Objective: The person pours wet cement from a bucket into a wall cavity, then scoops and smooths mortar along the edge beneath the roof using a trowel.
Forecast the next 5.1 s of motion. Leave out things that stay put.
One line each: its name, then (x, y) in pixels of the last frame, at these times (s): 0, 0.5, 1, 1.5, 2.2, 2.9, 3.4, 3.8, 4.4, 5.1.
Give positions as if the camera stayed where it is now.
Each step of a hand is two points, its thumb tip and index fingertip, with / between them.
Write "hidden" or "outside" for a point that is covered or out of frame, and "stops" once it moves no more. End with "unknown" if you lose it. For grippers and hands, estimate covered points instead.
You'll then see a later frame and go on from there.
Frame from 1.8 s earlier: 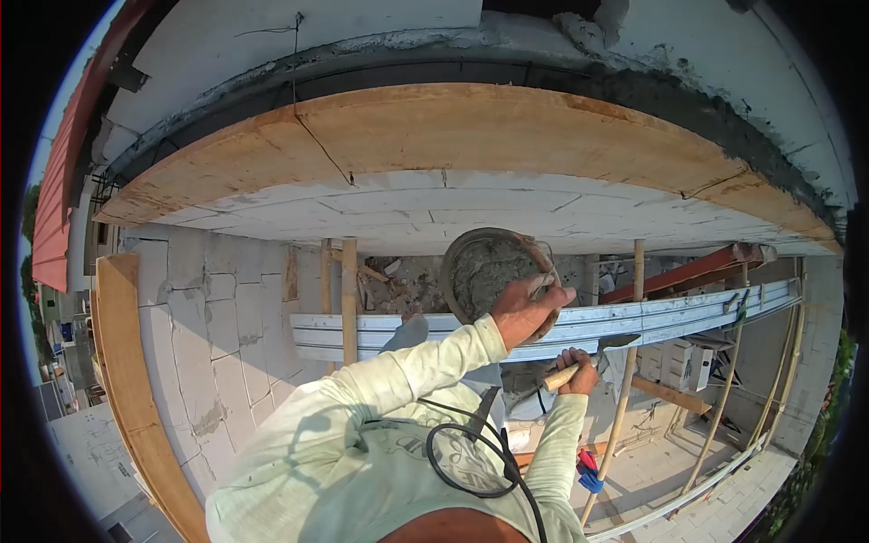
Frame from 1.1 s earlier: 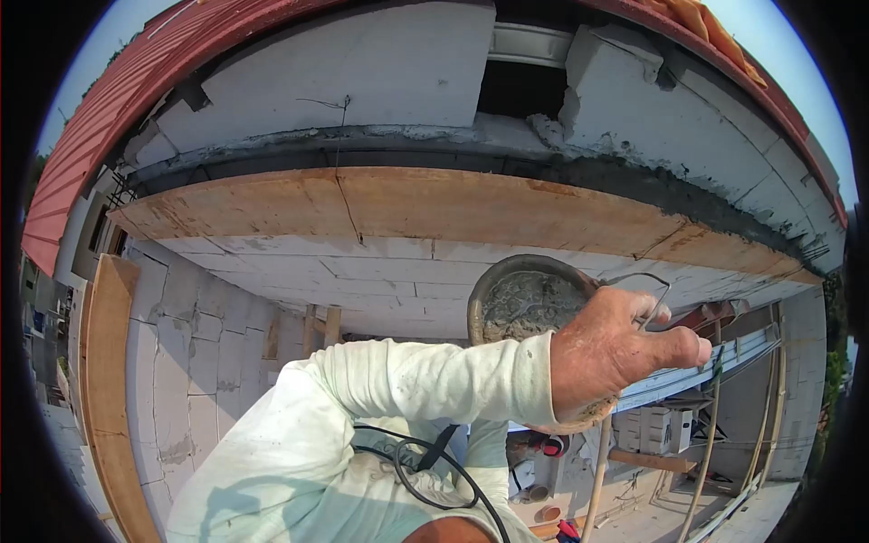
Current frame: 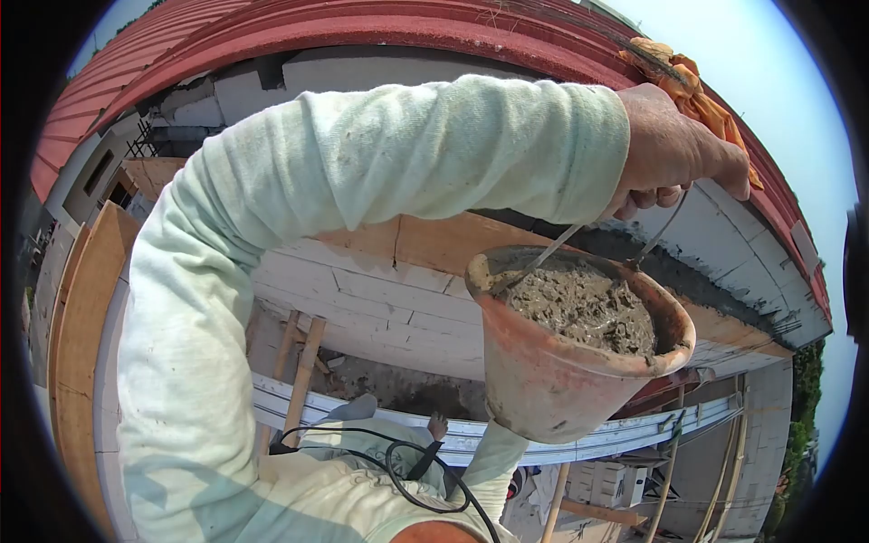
faded red plastic mortar bucket: (577, 339) (568, 227) (552, 214) (529, 204) (517, 191) (498, 180) (486, 176) (475, 162) stops
wooden-handled trowel: hidden (588, 331) (588, 309) (586, 287) (606, 279) (624, 263) (628, 256) (633, 231) (622, 199) (629, 202)
left hand: (736, 186)/(702, 187) (691, 110)/(639, 103) (615, 110)/(569, 103) (559, 94)/(516, 48) (509, 75)/(463, 60) (442, 56)/(417, 80) (403, 56)/(401, 84) (375, 64)/(380, 95) (387, 69)/(393, 95) (382, 65)/(389, 83)
right hand: (565, 364)/(572, 347) (609, 308)/(605, 281) (537, 295)/(613, 266) (535, 276)/(602, 236) (583, 261)/(602, 234) (567, 266)/(614, 232) (606, 226)/(616, 224) (596, 210)/(619, 206) (603, 187)/(613, 195) (597, 181)/(609, 187)

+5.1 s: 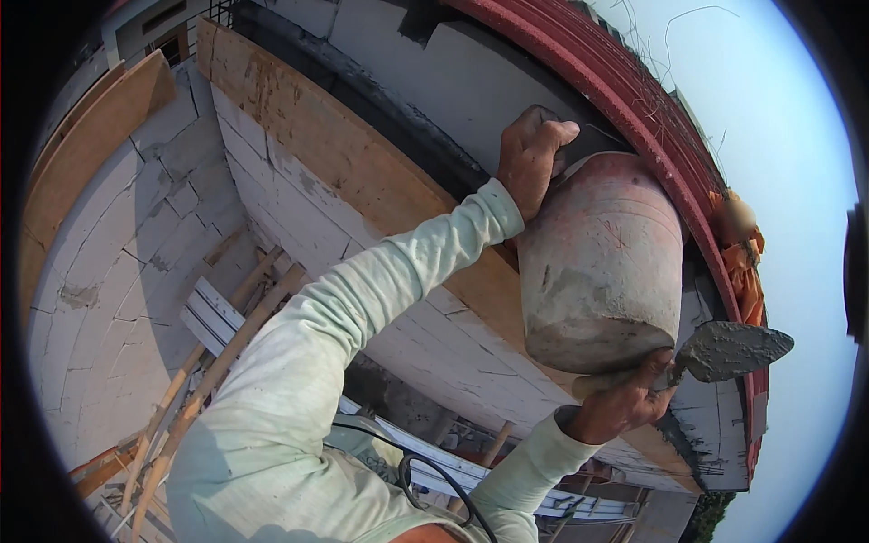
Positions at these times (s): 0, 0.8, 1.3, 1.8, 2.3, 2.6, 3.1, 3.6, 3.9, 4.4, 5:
faded red plastic mortar bucket: (602, 263) (615, 293) (614, 368) (619, 379) (622, 392) (656, 395) (665, 410) (666, 362) (675, 352) (679, 357) (637, 432)
wooden-handled trowel: (686, 364) (685, 386) (646, 442) (618, 453) (628, 456) (644, 464) (670, 476) (693, 430) (709, 413) (711, 429) (633, 483)
left hand: (570, 114)/(563, 135) (596, 155)/(585, 177) (658, 301)/(655, 281) (618, 400)/(634, 375) (647, 387)/(665, 360) (669, 429)/(681, 406) (684, 404)/(698, 378) (670, 273)/(668, 279) (660, 257)/(658, 267) (653, 257)/(653, 271) (663, 434)/(681, 415)
right hand: (681, 345)/(672, 336) (681, 369)/(671, 363) (593, 408)/(608, 406) (562, 420)/(568, 414) (562, 428)/(569, 422) (590, 445)/(600, 438) (614, 449)/(629, 441) (687, 416)/(685, 409) (705, 405)/(697, 404) (707, 416)/(704, 415) (604, 453)/(602, 444)

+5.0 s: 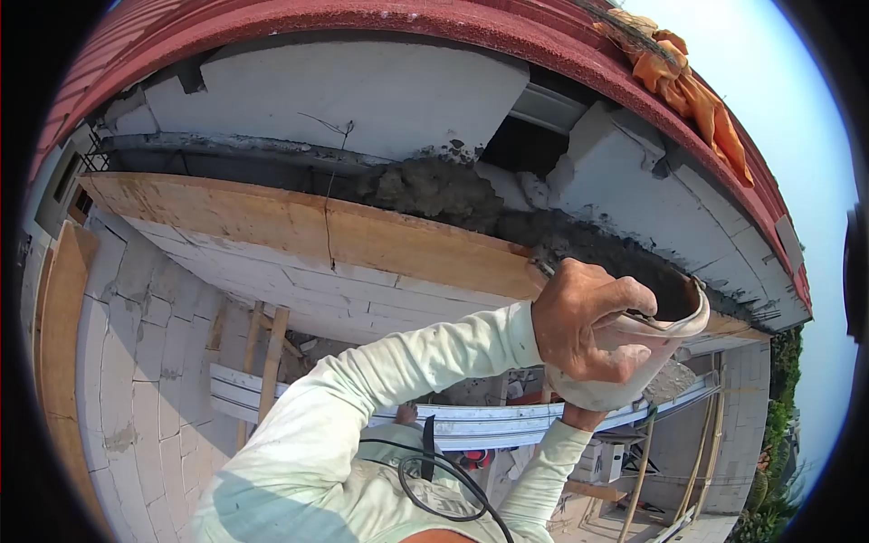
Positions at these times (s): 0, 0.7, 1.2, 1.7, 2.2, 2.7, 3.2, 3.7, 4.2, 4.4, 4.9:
faded red plastic mortar bucket: (625, 333) (584, 350) (426, 332) (227, 346) (194, 356) (193, 352) (190, 338) (188, 343) (210, 335) (220, 335) (240, 338)
wooden-handled trowel: (663, 386) (629, 368) (608, 357) (617, 270) (563, 181) (462, 175) (430, 193) (413, 181) (524, 175) (539, 194) (538, 224)
left hand: (630, 339)/(644, 303) (572, 364)/(573, 321) (319, 359)/(329, 304) (152, 357)/(169, 340) (122, 379)/(138, 363) (125, 373)/(140, 357) (123, 367)/(139, 348) (133, 365)/(151, 347) (140, 357)/(159, 340) (145, 354)/(164, 338) (154, 355)/(176, 338)
right hand: (611, 363)/(607, 352) (510, 390)/(500, 385) (601, 375)/(611, 368) (625, 281)/(630, 260) (594, 204)/(595, 179) (498, 193)/(488, 164) (457, 204)/(447, 180) (450, 186)/(435, 163) (563, 192)/(554, 162) (568, 215)/(560, 190) (558, 240)/(555, 216)

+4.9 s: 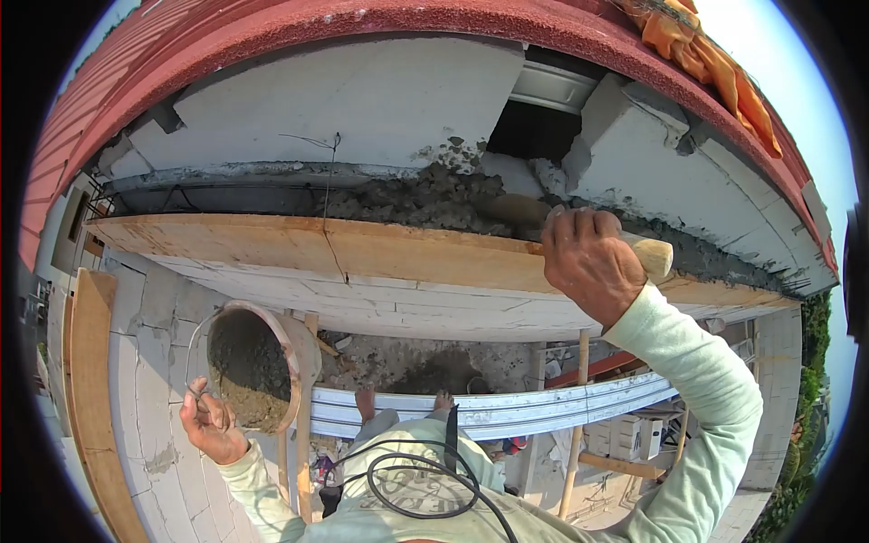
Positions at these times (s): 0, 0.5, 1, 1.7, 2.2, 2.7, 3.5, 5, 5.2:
faded red plastic mortar bucket: (259, 367) (250, 385) (229, 403) (235, 416) (234, 413) (231, 409) (239, 412) (285, 389) (289, 396)
wooden-handled trowel: (554, 224) (552, 224) (589, 193) (495, 222) (481, 212) (465, 177) (522, 185) (706, 247) (650, 251)
left hand: (179, 395)/(197, 375) (178, 416)/(195, 396) (160, 436)/(172, 414) (166, 446)/(178, 426) (167, 444)/(180, 424) (170, 442)/(182, 422) (181, 441)/(194, 423) (196, 411)/(215, 397) (204, 416)/(223, 400)
right hand: (578, 240)/(572, 214) (624, 249)/(607, 205) (721, 131)/(709, 99) (532, 135)/(528, 122) (540, 116)/(536, 108) (632, 73)/(618, 59) (706, 78)/(699, 69) (811, 264)/(810, 254) (703, 210)/(699, 204)

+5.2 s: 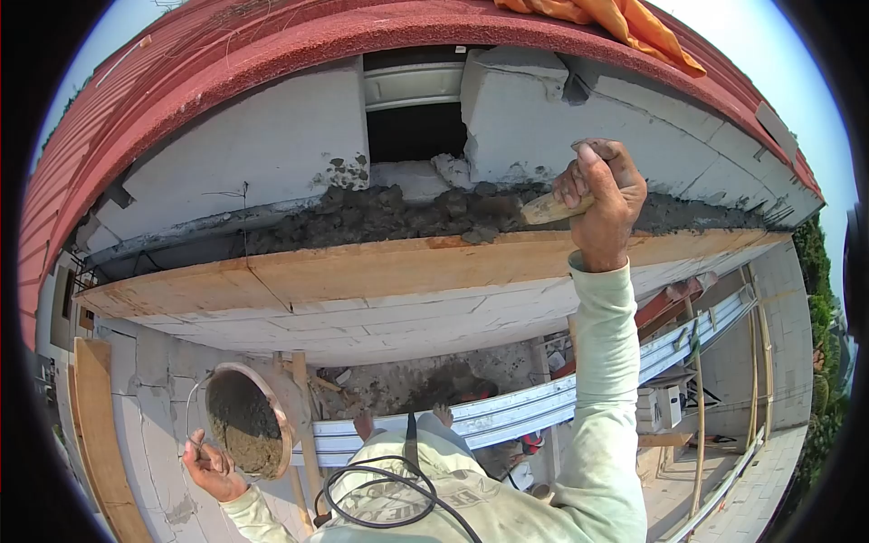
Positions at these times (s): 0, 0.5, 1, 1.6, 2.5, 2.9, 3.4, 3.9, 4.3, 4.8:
faded red plastic mortar bucket: (254, 419) (265, 442) (287, 447) (277, 442) (265, 449) (264, 443) (263, 440) (261, 449) (254, 449) (250, 446)
wooden-handled trowel: (534, 210) (547, 208) (555, 195) (560, 210) (518, 178) (460, 191) (420, 209) (422, 205) (404, 210) (370, 185)
left hand: (183, 442)/(199, 428) (198, 480)/(210, 461) (218, 494)/(229, 473) (211, 485)/(222, 465) (213, 486)/(223, 468) (209, 476)/(221, 461) (206, 473)/(219, 458) (207, 482)/(219, 467) stops
right hand: (586, 147)/(580, 142) (617, 150)/(615, 142) (657, 132)/(645, 127) (664, 176)/(657, 181) (645, 140)/(634, 142) (578, 133)/(566, 137) (521, 134)/(513, 141) (530, 133)/(522, 141) (511, 138)/(501, 146) (509, 98)/(496, 103)

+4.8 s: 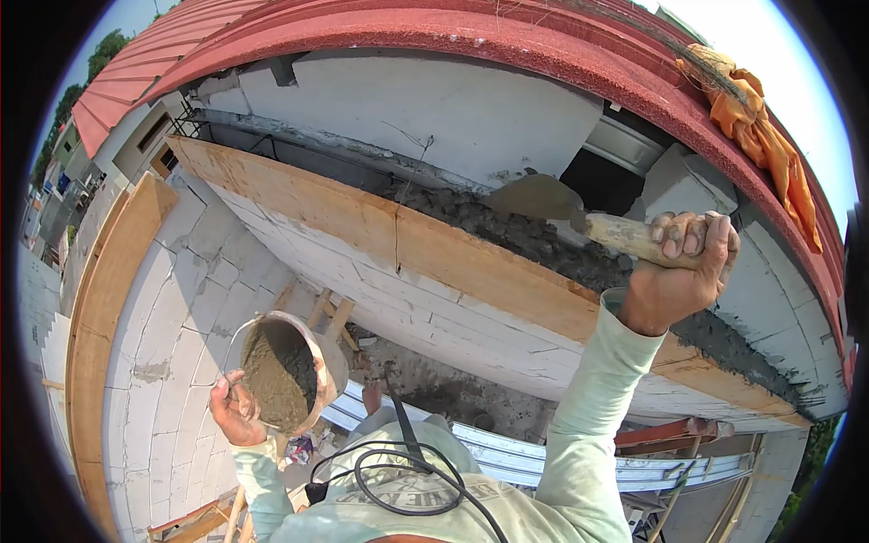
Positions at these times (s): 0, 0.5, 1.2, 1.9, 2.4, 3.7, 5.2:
faded red plastic mortar bucket: (289, 372) (291, 361) (311, 347) (371, 352) (370, 345) (367, 349) (348, 359)
wooden-handled trowel: (592, 224) (528, 237) (399, 324) (447, 364) (434, 365) (410, 382) (380, 369)
left hand: (215, 377)/(237, 371) (233, 365)/(253, 359) (271, 345)/(290, 348) (305, 323)/(314, 321) (318, 359)/(339, 375) (338, 362)/(328, 349) (313, 351)/(301, 304)
right hand: (725, 228)/(716, 226) (646, 208)/(629, 213) (376, 323)/(374, 297) (349, 344)/(353, 339) (365, 347)/(366, 344) (417, 381)/(414, 365) (411, 387)/(404, 365)

